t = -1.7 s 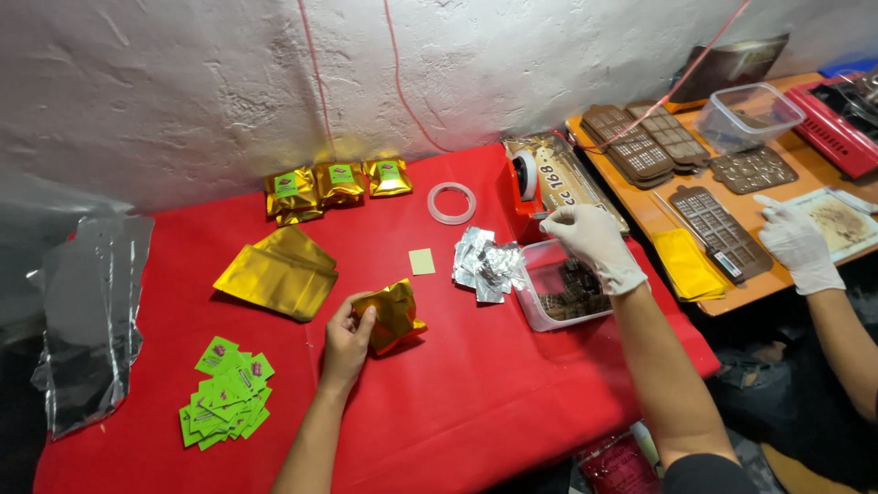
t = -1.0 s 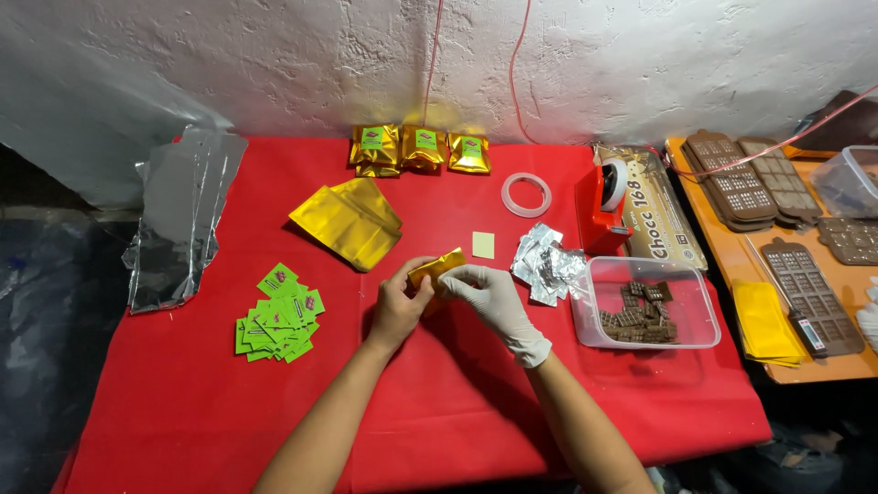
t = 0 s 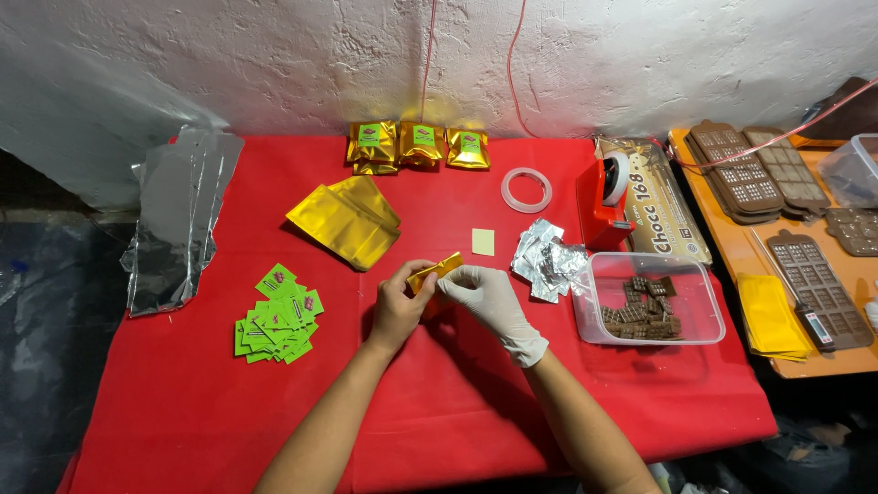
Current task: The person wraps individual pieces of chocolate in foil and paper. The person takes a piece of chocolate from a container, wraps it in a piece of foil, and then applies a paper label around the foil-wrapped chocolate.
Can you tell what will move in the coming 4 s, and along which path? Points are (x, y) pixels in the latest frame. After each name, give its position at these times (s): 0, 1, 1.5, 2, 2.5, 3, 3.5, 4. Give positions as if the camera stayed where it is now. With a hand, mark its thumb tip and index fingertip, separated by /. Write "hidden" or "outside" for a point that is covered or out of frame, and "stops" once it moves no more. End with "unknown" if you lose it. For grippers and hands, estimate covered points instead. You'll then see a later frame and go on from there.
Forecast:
filled gold foil pouch: (435, 274) (435, 280) (434, 277) (435, 277) (435, 275) (428, 265) (448, 262) (446, 291)
left hand: (433, 275)/(433, 266) (423, 268)/(424, 262) (429, 270)/(427, 260) (428, 267)/(430, 260) (422, 262)/(424, 254) (416, 259)/(412, 239) (428, 264)/(424, 241) (435, 290)/(433, 257)
right hand: (433, 288)/(436, 286) (451, 282)/(461, 280) (439, 284)/(455, 283) (440, 287)/(453, 288) (442, 290)/(456, 288) (422, 307)/(437, 265) (459, 276)/(456, 254) (474, 286)/(473, 264)

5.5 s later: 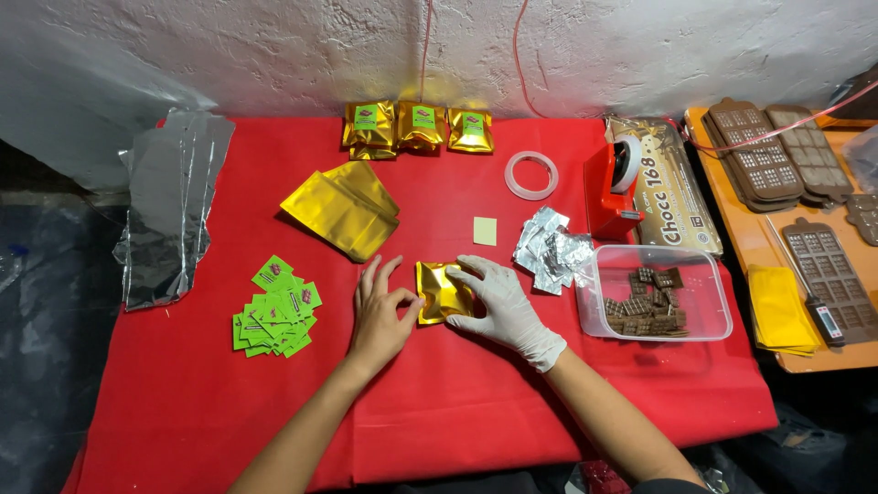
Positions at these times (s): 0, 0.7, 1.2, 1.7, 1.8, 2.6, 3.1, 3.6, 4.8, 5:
green sticker label: (307, 295) (307, 295) (313, 295) (311, 298) (313, 300) (380, 276) (439, 242) (434, 231) stops
left hand: (423, 301)/(416, 308) (313, 313)/(300, 286) (319, 309)/(309, 282) (312, 304)/(306, 283) (310, 302)/(304, 289) (383, 258)/(384, 258) (429, 231)/(431, 230) (439, 236)/(436, 236) (443, 243)/(444, 240) (445, 245)/(446, 239)
right hand: (449, 323)/(448, 273) (449, 323)/(447, 272) (448, 324)/(447, 273) (448, 323)/(446, 272) (449, 323)/(447, 272) (454, 308)/(453, 266) (449, 236)/(446, 229) (446, 241)/(440, 235) stops

